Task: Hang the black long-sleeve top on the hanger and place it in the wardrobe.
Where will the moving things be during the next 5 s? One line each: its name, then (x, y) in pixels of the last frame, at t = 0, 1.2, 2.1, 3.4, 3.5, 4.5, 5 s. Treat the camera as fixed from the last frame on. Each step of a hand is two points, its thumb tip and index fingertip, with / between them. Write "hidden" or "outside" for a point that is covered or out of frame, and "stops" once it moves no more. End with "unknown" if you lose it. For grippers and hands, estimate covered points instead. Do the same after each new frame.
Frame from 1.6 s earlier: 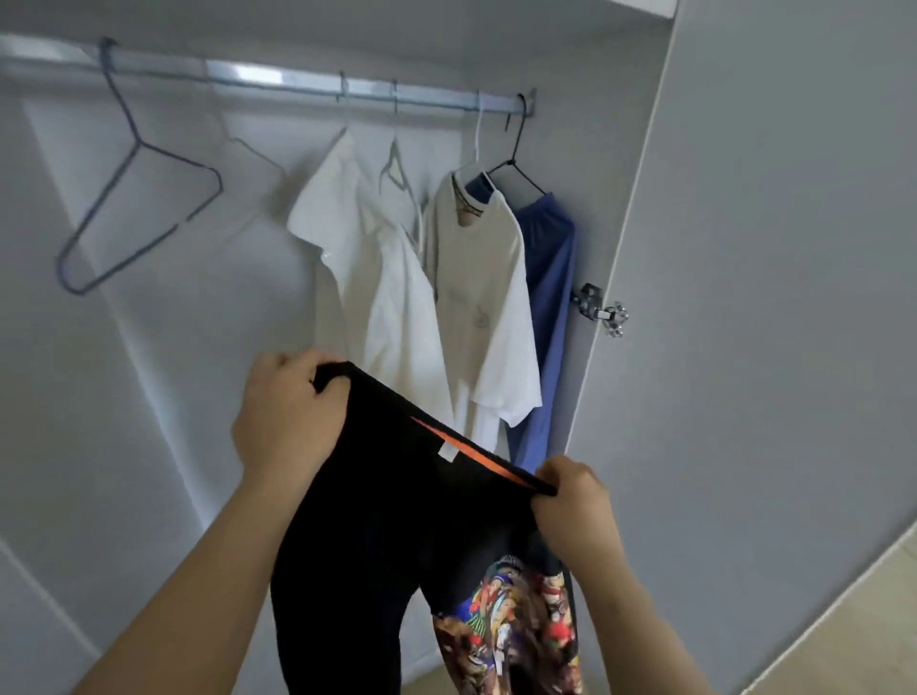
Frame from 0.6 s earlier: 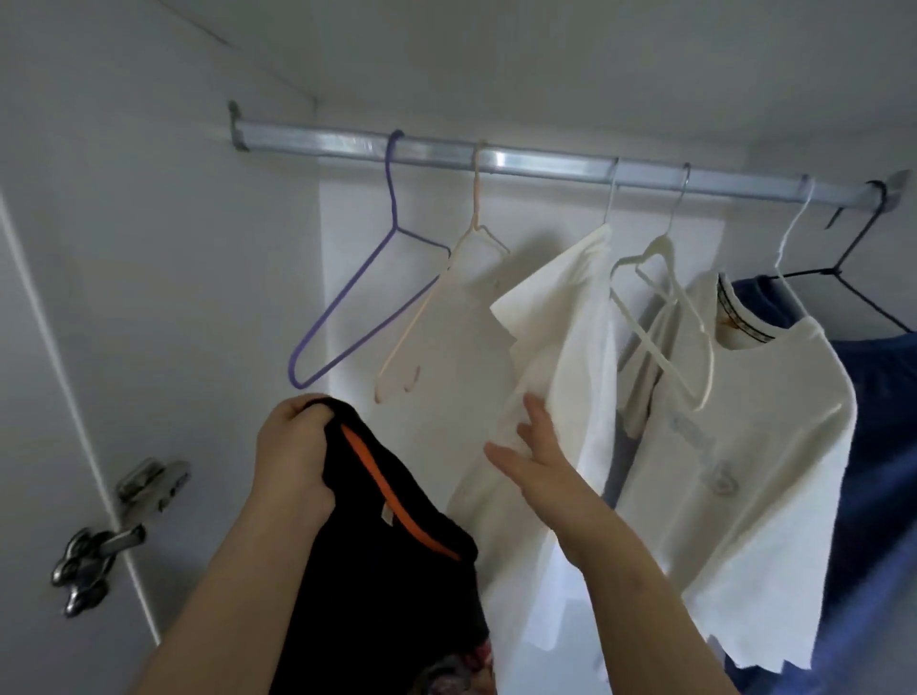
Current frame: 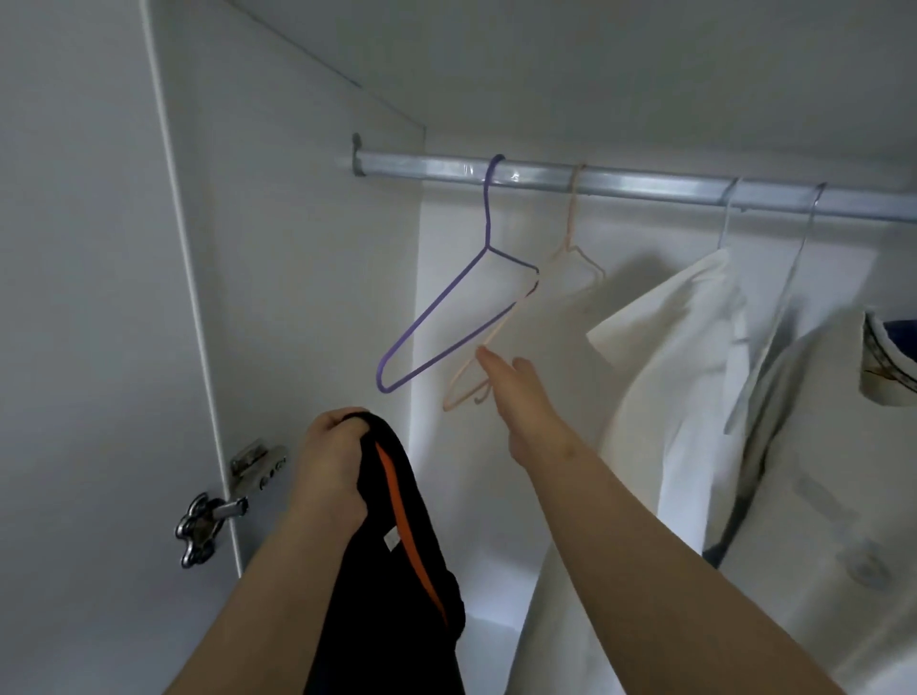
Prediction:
black long-sleeve top with teddy bear print: (390, 609) (365, 548) (400, 566) outside outside (395, 692) (414, 647)
peach hanger: (537, 301) (538, 283) (575, 272) (521, 548) (527, 551) (598, 610) (587, 641)
left hand: (364, 425)/(373, 414) (341, 388)/(348, 378) (388, 403)/(395, 393) (494, 503)/(521, 468) (496, 509)/(527, 498) (408, 497)/(430, 492) (408, 464)/(413, 459)
right hand: (479, 349)/(507, 355) (431, 288)/(433, 305) (543, 269)/(525, 284) (590, 665)/(567, 673) (598, 666)/(575, 672) (641, 613)/(648, 654) (634, 615)/(665, 658)

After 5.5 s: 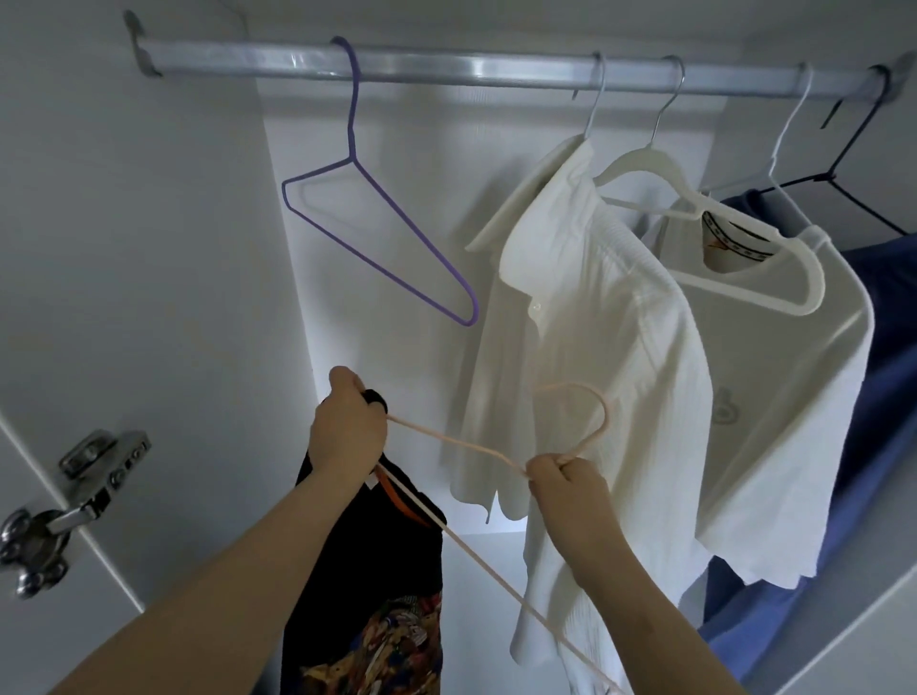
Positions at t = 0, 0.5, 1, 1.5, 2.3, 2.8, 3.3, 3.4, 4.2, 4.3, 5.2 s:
black long-sleeve top with teddy bear print: (368, 588) (365, 556) (369, 545) (384, 545) (367, 547) (378, 535) (376, 533) (369, 536) (365, 524) (366, 524) (424, 511)
peach hanger: (494, 502) (500, 475) (522, 463) (536, 451) (533, 468) (528, 481) (542, 486) (539, 488) (526, 478) (529, 480) (545, 422)
left hand: (364, 398)/(360, 391) (322, 349)/(322, 348) (375, 352)/(368, 348) (342, 345)/(339, 347) (367, 341)/(350, 345) (333, 327)/(337, 343) (356, 337)/(361, 343) (341, 341)/(349, 343) (334, 306)/(346, 306) (336, 305)/(349, 306) (481, 366)/(483, 345)
right hand: (533, 466)/(552, 491) (541, 436)/(558, 455) (572, 417)/(595, 447) (567, 410)/(599, 460) (577, 424)/(598, 455) (576, 443)/(601, 487) (597, 458)/(623, 497) (593, 462)/(622, 501) (577, 434)/(609, 471) (580, 433)/(615, 471) (526, 362)/(548, 422)

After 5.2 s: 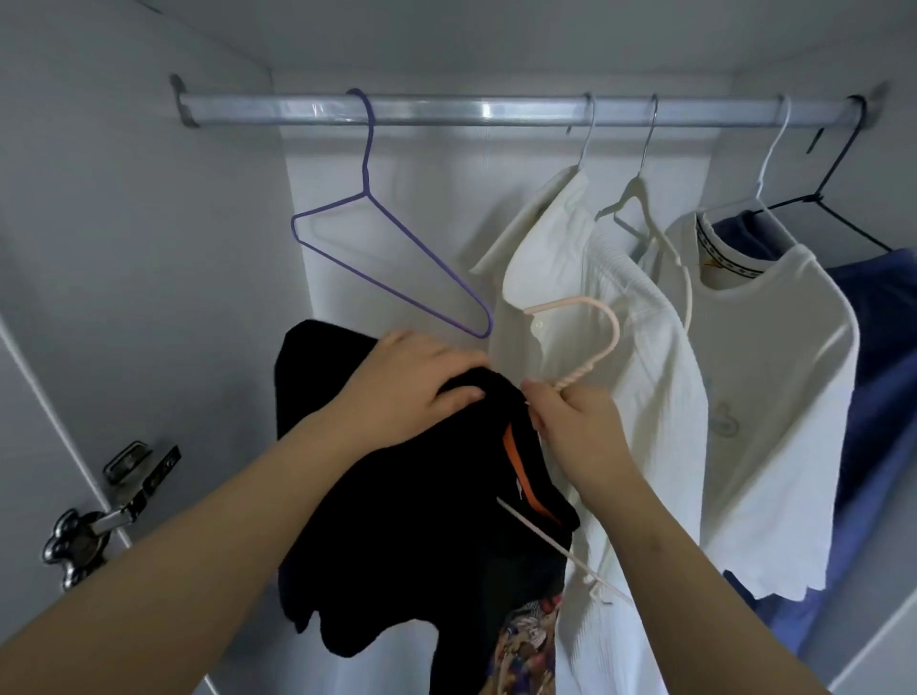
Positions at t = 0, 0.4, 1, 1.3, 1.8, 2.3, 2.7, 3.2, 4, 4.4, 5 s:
black long-sleeve top with teddy bear print: (430, 516) (416, 529) (381, 551) (393, 551) (451, 548) (453, 534) (455, 518) (432, 489) (454, 499) (443, 506) (440, 520)
peach hanger: (542, 430) (521, 364) (440, 362) (406, 349) (443, 362) (479, 335) (457, 320) (420, 293) (378, 337) (386, 360) (446, 347)
left hand: (483, 380)/(485, 360) (440, 343)/(440, 338) (366, 360)/(375, 355) (337, 365)/(349, 358) (381, 384)/(360, 395) (413, 357)/(402, 377) (393, 343)/(370, 372) (364, 319)/(384, 317) (375, 315)/(370, 328) (392, 332)/(383, 342) (451, 317)/(440, 322)
right hand: (524, 375)/(544, 430) (488, 389)/(497, 381) (489, 539)/(508, 545) (531, 479)/(543, 474) (661, 471)/(661, 468) (698, 430)/(681, 432) (684, 434)/(689, 428) (656, 412)/(670, 411) (639, 388)/(666, 388) (583, 366)/(632, 383) (502, 372)/(542, 372)

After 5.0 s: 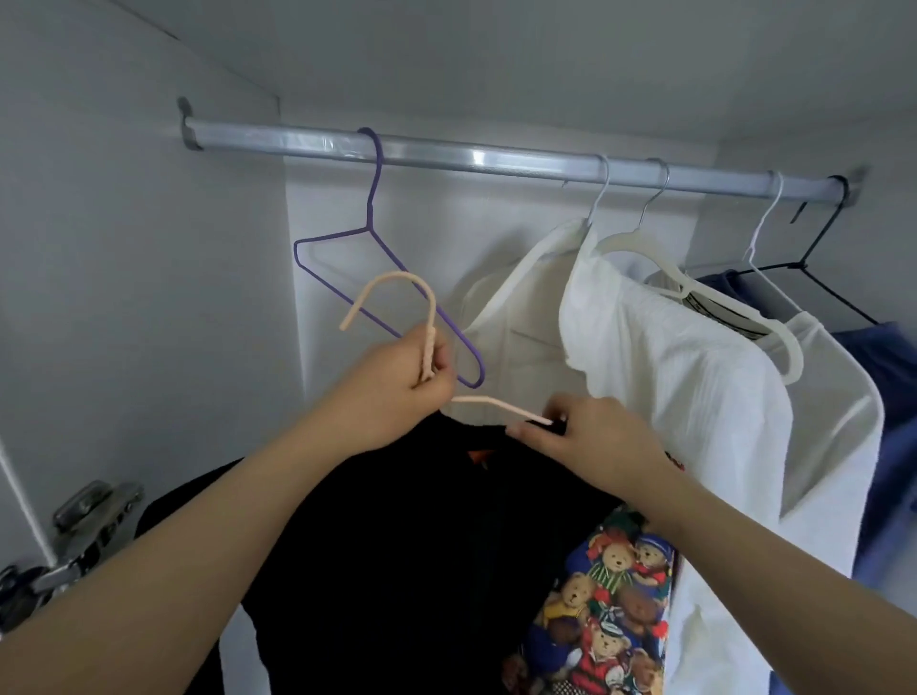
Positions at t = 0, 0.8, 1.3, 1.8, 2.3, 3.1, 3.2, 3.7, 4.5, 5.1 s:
black long-sleeve top with teddy bear print: (430, 588) (455, 578) (476, 597) (574, 613) (582, 554) (494, 418) (488, 402) (482, 430) (467, 447) (496, 383)
peach hanger: (447, 398) (503, 360) (518, 388) (548, 449) (591, 390) (517, 195) (511, 171) (478, 226) (475, 227) (513, 220)
purple hanger: (381, 287) (381, 287) (381, 287) (383, 279) (380, 282) (369, 289) (363, 285) (372, 286) (377, 276) (379, 250)
left hand: (453, 367)/(443, 373) (386, 383)/(371, 399) (406, 406)/(415, 403) (486, 335)/(466, 299) (476, 313)/(459, 304) (358, 304)/(365, 279) (360, 303)/(373, 280) (360, 315)/(375, 283) (386, 337)/(377, 310) (659, 282)/(674, 256)
right hand: (501, 426)/(541, 426) (594, 403)/(626, 434) (609, 443)/(632, 480) (627, 484)/(667, 520) (658, 446)/(649, 481) (563, 275)/(547, 289) (552, 246)/(540, 256) (506, 280)/(499, 292) (495, 316)/(496, 321) (754, 305)/(751, 303)

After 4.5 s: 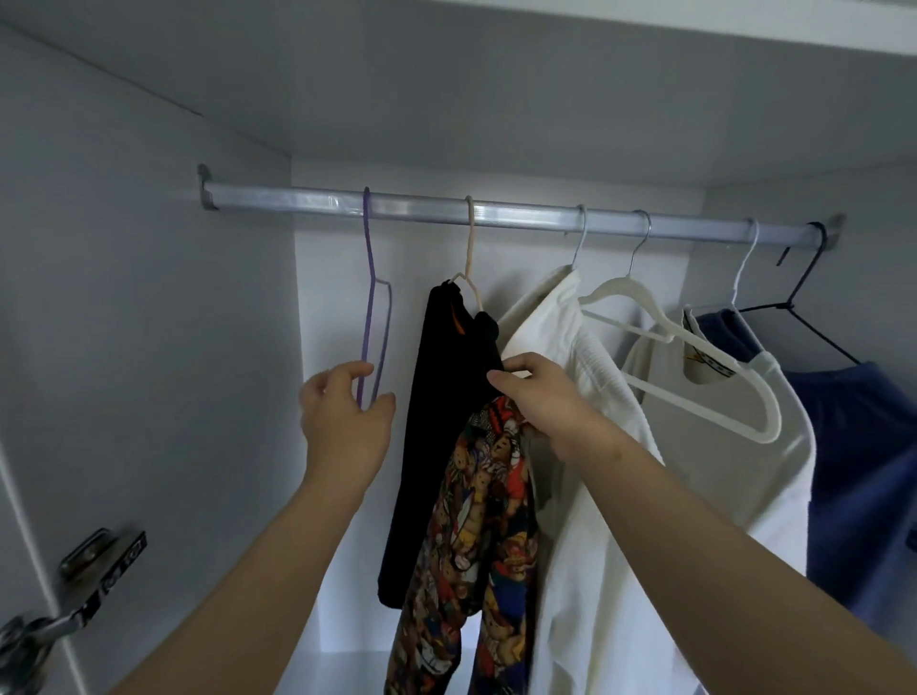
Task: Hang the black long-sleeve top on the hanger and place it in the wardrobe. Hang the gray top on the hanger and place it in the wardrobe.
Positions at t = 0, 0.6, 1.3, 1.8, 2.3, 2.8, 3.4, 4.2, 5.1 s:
black long-sleeve top with teddy bear print: (461, 494) (486, 434) stops
left hand: (385, 384)/(376, 359) (639, 336)/(650, 315) unknown
right hand: (489, 363)/(491, 367) (729, 358)/(725, 357) unknown

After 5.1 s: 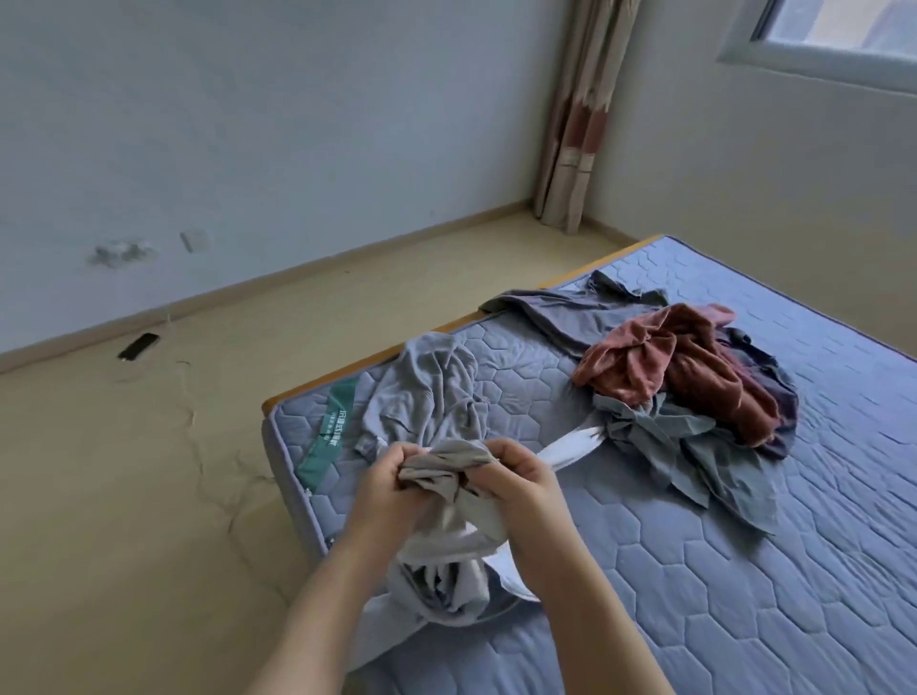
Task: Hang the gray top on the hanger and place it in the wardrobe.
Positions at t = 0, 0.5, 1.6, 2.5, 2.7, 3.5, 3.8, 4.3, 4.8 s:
light gray top: (456, 530) (462, 694) outside outside outside hidden hidden hidden hidden
left hand: (449, 477)/(440, 469) (396, 530)/(385, 498) (474, 629)/(434, 526) (254, 550)/(276, 513) outside unknown
right hand: (461, 468)/(455, 466) (559, 462)/(627, 510) (469, 521)/(433, 571) outside/(303, 685) outside unknown

